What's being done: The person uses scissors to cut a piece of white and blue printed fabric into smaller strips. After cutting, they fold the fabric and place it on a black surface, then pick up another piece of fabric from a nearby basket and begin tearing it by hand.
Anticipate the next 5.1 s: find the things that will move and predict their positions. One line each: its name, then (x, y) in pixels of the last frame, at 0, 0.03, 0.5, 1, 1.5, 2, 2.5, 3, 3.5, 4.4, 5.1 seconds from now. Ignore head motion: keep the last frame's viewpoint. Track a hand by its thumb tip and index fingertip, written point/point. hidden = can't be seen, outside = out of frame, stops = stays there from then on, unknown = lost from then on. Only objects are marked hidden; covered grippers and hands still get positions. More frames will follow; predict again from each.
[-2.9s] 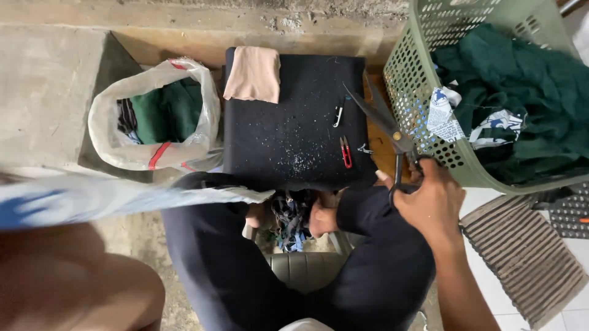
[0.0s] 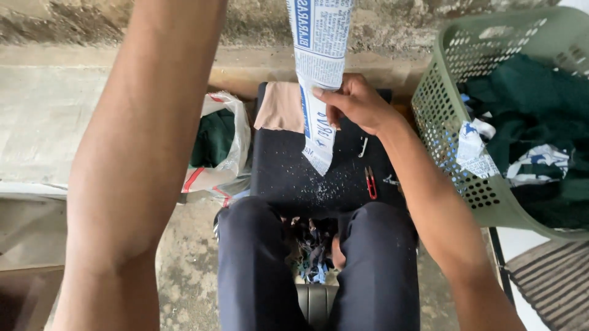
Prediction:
wide white and blue printed fabric strip: (319, 69) (317, 68) (284, 57) (261, 100) (271, 175) (287, 170) (288, 167) (289, 169) (289, 169) (285, 178) (280, 153)
right hand: (311, 95)/(316, 99) (310, 91)/(316, 102) (283, 75)/(304, 78) (285, 155)/(282, 149) (313, 196)/(313, 185) (302, 180)/(306, 180) (291, 215)/(298, 216) (292, 222)/(300, 217) (293, 225)/(297, 218) (305, 228)/(307, 231) (286, 129)/(289, 134)

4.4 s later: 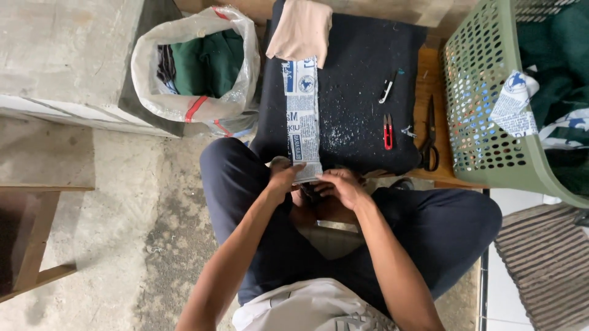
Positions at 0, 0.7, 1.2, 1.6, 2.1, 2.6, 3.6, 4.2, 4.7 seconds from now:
wide white and blue printed fabric strip: (302, 120) (300, 90) (300, 93) (301, 92) (297, 87) (296, 93) (335, 29) (361, 3) (352, 44)
left hand: (306, 163)/(296, 163) (276, 72)/(280, 80) (281, 78)/(273, 76) (295, 70)/(284, 62) (295, 68)/(292, 59) (286, 72)/(281, 59) (331, 19)/(334, 10) outside (355, 45)/(359, 37)
right hand: (318, 175)/(320, 179) (310, 61)/(313, 68) (305, 68)/(316, 60) (300, 69)/(305, 58) (300, 74)/(297, 54) (295, 74)/(296, 62) (348, 27)/(350, 26) (372, 22)/(371, 16) (381, 68)/(382, 58)

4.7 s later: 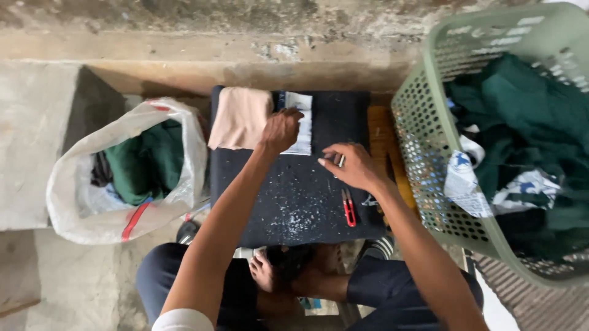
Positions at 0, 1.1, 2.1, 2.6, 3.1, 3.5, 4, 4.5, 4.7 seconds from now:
irregular white and blue printed fabric scrap: (467, 184) (537, 214) (332, 222) (270, 215) (266, 230) (270, 244) (271, 285) (278, 309) (290, 319)
white and black thread snips: (340, 160) (340, 160) (340, 160) (340, 160) (344, 155) (347, 150) (352, 144) (373, 270) (395, 310)
left hand: (301, 124)/(303, 116) (531, 237)/(543, 217) (262, 254)/(261, 256) (236, 289)/(241, 273) (235, 272)/(232, 253) (256, 307)/(248, 283) outside/(261, 308) outside/(286, 329) outside
right hand: (327, 163)/(325, 152) (563, 207)/(562, 212) (413, 215)/(418, 220) (295, 153)/(303, 154) (296, 151)/(300, 150) (336, 157)/(345, 165) (351, 148)/(356, 150) (370, 287)/(358, 280) outside

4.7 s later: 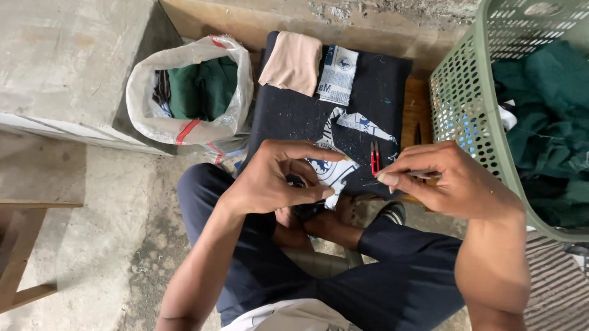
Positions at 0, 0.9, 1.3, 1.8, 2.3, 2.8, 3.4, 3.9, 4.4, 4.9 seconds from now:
irregular white and blue printed fabric scrap: (331, 161) (331, 169) (328, 171) (326, 174) (318, 166) (333, 184) (308, 200) (326, 182) (345, 186) (358, 190)
white and black thread snips: (416, 173) (403, 176) (405, 176) (404, 178) (428, 176) (366, 153) (346, 166) (380, 157) (404, 162) (419, 160)
left hand: (332, 191)/(343, 158) (338, 208)/(355, 167) (334, 211)/(352, 167) (332, 213)/(352, 168) (320, 199)/(335, 161) (329, 220)/(349, 183) (309, 219)/(320, 194) (305, 211)/(317, 178) (334, 217)/(348, 190) (352, 219)/(369, 192)
right hand: (386, 183)/(375, 181) (367, 194)/(360, 185) (362, 195)/(363, 187) (360, 197)/(360, 191) (393, 195)/(387, 181) (353, 180)/(318, 149) (340, 212)/(315, 183) (343, 183)/(349, 181) (359, 178)/(356, 173) (365, 172)/(376, 183)

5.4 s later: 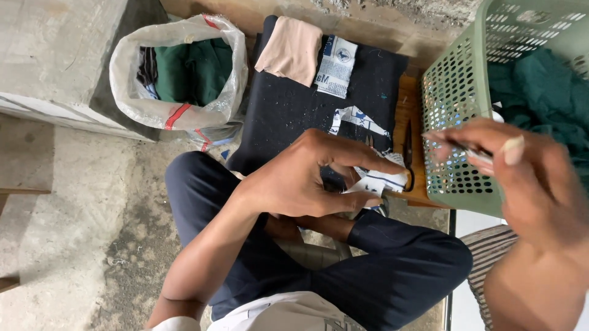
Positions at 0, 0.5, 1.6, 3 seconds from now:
irregular white and blue printed fabric scrap: (377, 177) (382, 175) (394, 179) (395, 178)
white and black thread snips: (465, 149) (420, 192) (444, 178) (445, 175)
left hand: (379, 204)/(403, 170) (386, 199)/(410, 163) (396, 204)/(427, 166) (398, 205)/(429, 164)
right hand: (483, 151)/(434, 136) (443, 196)/(444, 224) (441, 189)/(445, 221) (434, 189)/(443, 216)

